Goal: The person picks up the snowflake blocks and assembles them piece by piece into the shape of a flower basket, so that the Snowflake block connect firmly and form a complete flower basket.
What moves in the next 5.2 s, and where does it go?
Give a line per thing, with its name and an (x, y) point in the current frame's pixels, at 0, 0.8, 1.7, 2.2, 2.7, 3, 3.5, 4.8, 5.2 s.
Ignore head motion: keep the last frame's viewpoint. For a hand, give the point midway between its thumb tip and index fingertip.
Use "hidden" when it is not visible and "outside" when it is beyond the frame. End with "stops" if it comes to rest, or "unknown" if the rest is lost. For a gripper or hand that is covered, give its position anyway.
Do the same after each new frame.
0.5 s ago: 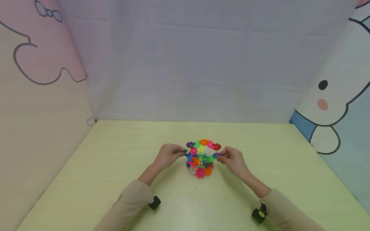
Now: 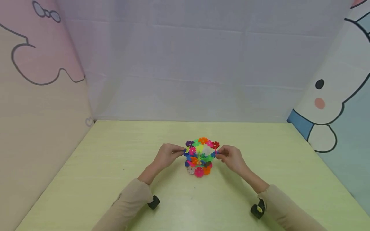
multicolored snowflake block flower basket: (200, 157) (201, 155) (203, 147) (201, 142) (200, 143) (199, 143) (200, 149) (192, 150) (188, 145)
left hand: (184, 152) (184, 152) (190, 154) (192, 145) (192, 147) (192, 147) (184, 149) (199, 157) (196, 151)
right hand: (216, 156) (203, 164) (195, 158) (199, 148) (198, 148) (197, 147) (214, 139) (207, 150) (201, 143)

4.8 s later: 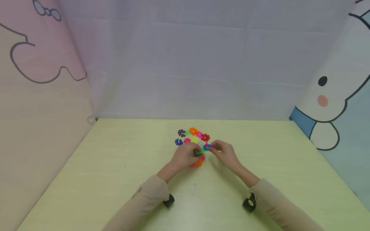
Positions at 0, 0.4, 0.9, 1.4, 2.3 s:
multicolored snowflake block flower basket: (193, 148) (189, 143) (189, 141) (190, 141) (196, 151)
left hand: (200, 155) (197, 149) (195, 145) (197, 145) (177, 148)
right hand: (208, 148) (202, 141) (200, 138) (202, 138) (212, 147)

